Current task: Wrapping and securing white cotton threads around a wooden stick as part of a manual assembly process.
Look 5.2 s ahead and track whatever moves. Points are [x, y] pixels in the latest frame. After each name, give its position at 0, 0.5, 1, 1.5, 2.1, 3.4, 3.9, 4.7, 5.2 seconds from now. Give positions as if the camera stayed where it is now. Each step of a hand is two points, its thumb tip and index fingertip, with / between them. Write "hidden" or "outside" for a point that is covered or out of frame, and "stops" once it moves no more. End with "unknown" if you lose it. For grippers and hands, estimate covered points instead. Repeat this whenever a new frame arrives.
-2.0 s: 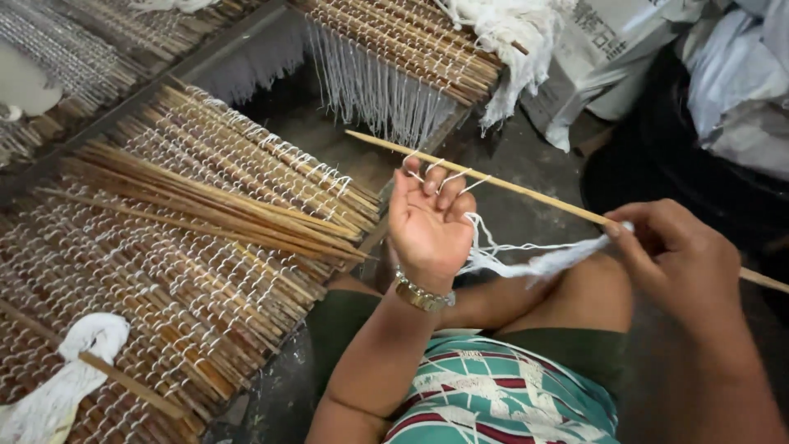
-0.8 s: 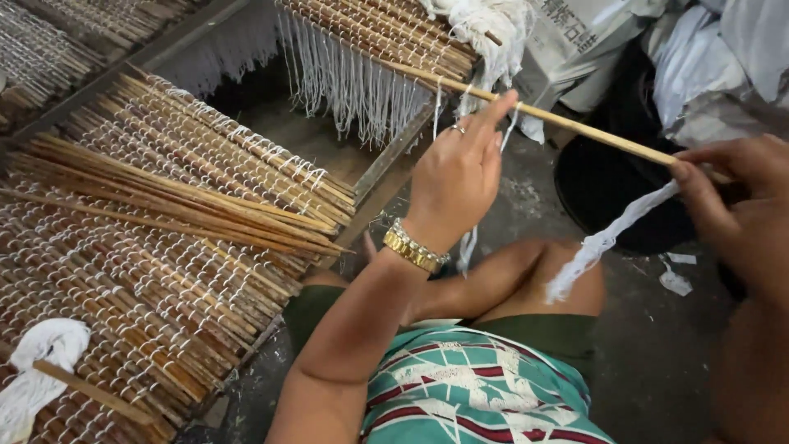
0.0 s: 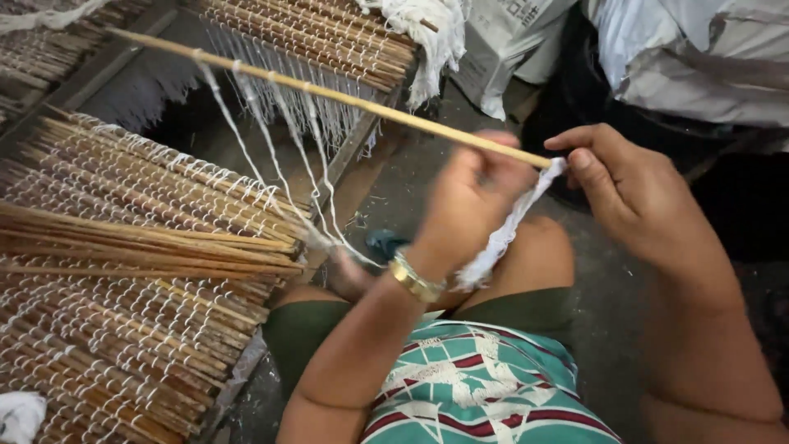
wooden stick: [376, 109] [375, 122] [355, 108] [338, 117] [331, 106] [367, 108] [500, 53] [399, 96] [337, 70]
bunch of white cotton threads: [508, 226] [517, 224] [523, 225] [526, 234] [515, 213] [497, 210] [532, 167] [544, 227] [556, 225]
left hand: [518, 173]/[514, 146] [508, 184]/[500, 200] [516, 193]/[518, 191] [513, 194]/[515, 188] [496, 183]/[504, 166] [381, 145]/[402, 156] [352, 171]/[381, 198] [522, 131]/[545, 122] [542, 180]/[553, 180]
right hand: [576, 157]/[552, 149] [565, 179]/[563, 170] [556, 182]/[554, 179] [543, 189]/[549, 189] [551, 185]/[540, 176] [557, 176]/[550, 169] [636, 113]/[641, 102] [634, 170]/[620, 155] [593, 180]/[590, 165]

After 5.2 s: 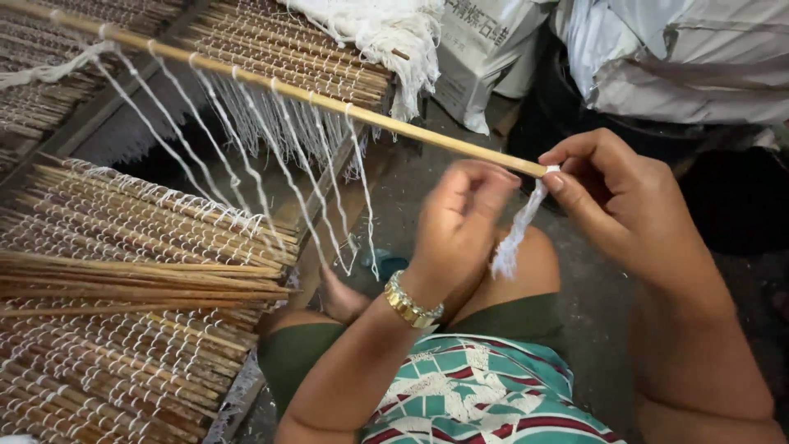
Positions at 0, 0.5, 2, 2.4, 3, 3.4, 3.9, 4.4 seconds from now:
wooden stick: [308, 97] [276, 119] [285, 117] [283, 128] [265, 125] [245, 115] [314, 80] [367, 55]
bunch of white cotton threads: [520, 224] [496, 244] [506, 234] [489, 245] [482, 228] [475, 232] [470, 194] [517, 187]
left hand: [500, 183]/[512, 183] [494, 191]/[499, 192] [499, 202]/[500, 199] [451, 185]/[460, 182] [439, 185]/[443, 178] [393, 166]/[407, 200] [357, 180]/[384, 207] [417, 235]/[430, 233]
right hand: [548, 180]/[544, 167] [526, 187]/[523, 170] [514, 182]/[534, 186] [528, 175]/[556, 188] [526, 178]/[509, 162] [504, 179]/[485, 163] [532, 134]/[528, 122] [540, 94]/[542, 86]

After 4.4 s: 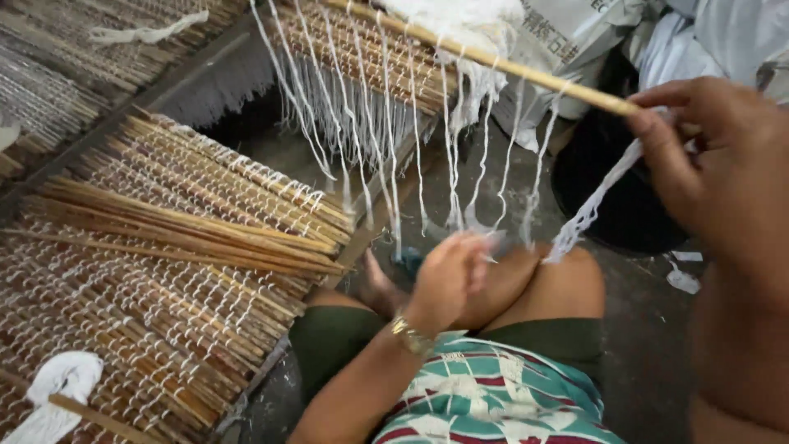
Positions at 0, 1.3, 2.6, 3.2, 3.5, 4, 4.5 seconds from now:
wooden stick: [462, 51] [350, 109] [351, 127] [350, 112] [331, 103] outside [366, 36]
bunch of white cotton threads: [592, 203] [536, 251] [388, 184] [392, 187] [389, 191] [376, 107] [364, 114]
left hand: [470, 237]/[483, 237] [506, 190]/[521, 187] [558, 211]/[568, 196] [513, 211]/[512, 203] [484, 193]/[511, 204] [423, 264]/[431, 290] [436, 298]/[440, 309]
right hand: [637, 111]/[640, 105] [598, 196]/[579, 182] [581, 216]/[574, 201] [588, 210]/[571, 192] [579, 206]/[546, 169] [543, 35]/[530, 13] unknown

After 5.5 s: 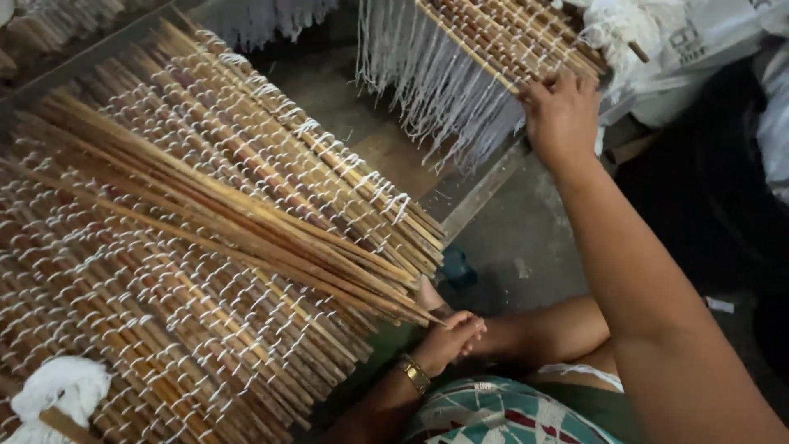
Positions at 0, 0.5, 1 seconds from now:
left hand: [480, 320]/[481, 330] [460, 321]/[466, 326] [473, 319]/[475, 323]
right hand: [528, 96]/[525, 95] [635, 258]/[629, 238] [647, 399]/[645, 386]

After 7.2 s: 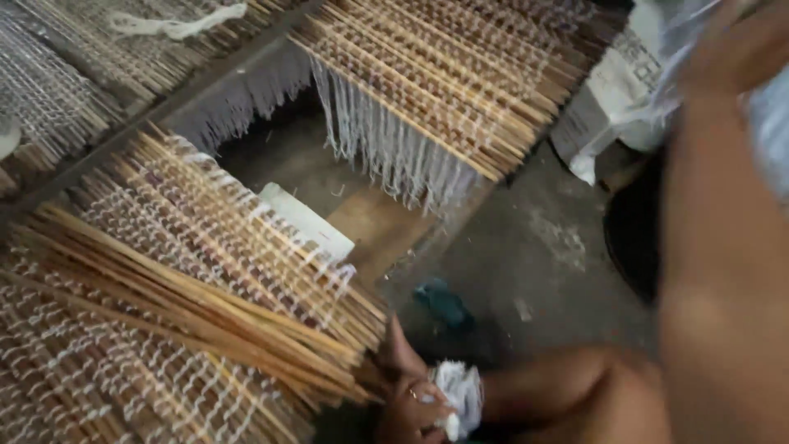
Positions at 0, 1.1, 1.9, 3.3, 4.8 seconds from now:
wooden stick: hidden hidden [687, 341] outside [417, 338]
bundle of white cotton threads: [456, 395] [451, 418] [444, 418] outside outside
left hand: [445, 421]/[449, 410] [445, 415]/[444, 398] [442, 412]/[441, 366] outside/[528, 429] outside/[554, 413]

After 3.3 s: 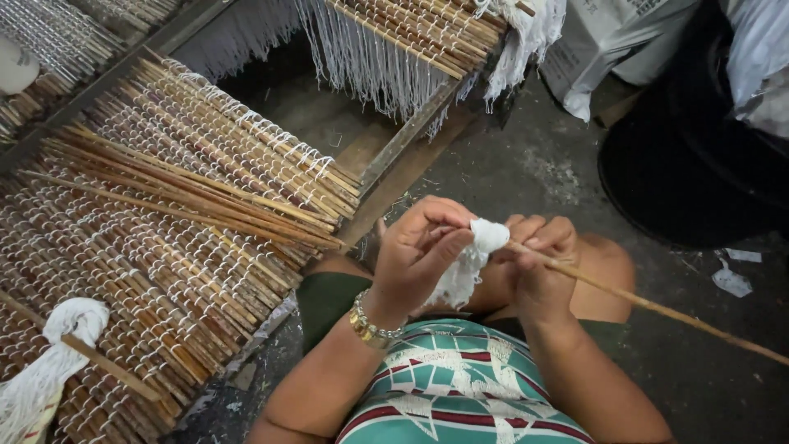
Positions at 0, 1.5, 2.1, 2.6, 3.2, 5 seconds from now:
wooden stick: [641, 302] [383, 183] [419, 193] [423, 193] [438, 191] [463, 275]
bundle of white cotton threads: [469, 257] [500, 260] [505, 243] [500, 259] [507, 265] [418, 284]
left hand: [470, 233]/[466, 225] [491, 249]/[495, 226] [494, 247]/[495, 214] [483, 242]/[491, 212] [481, 252]/[489, 238] [250, 231]/[237, 217]
right hand: [525, 256]/[536, 249] [563, 283]/[555, 273] [581, 272]/[574, 257] [580, 260]/[559, 238] [561, 253]/[554, 229] [696, 336]/[668, 317]

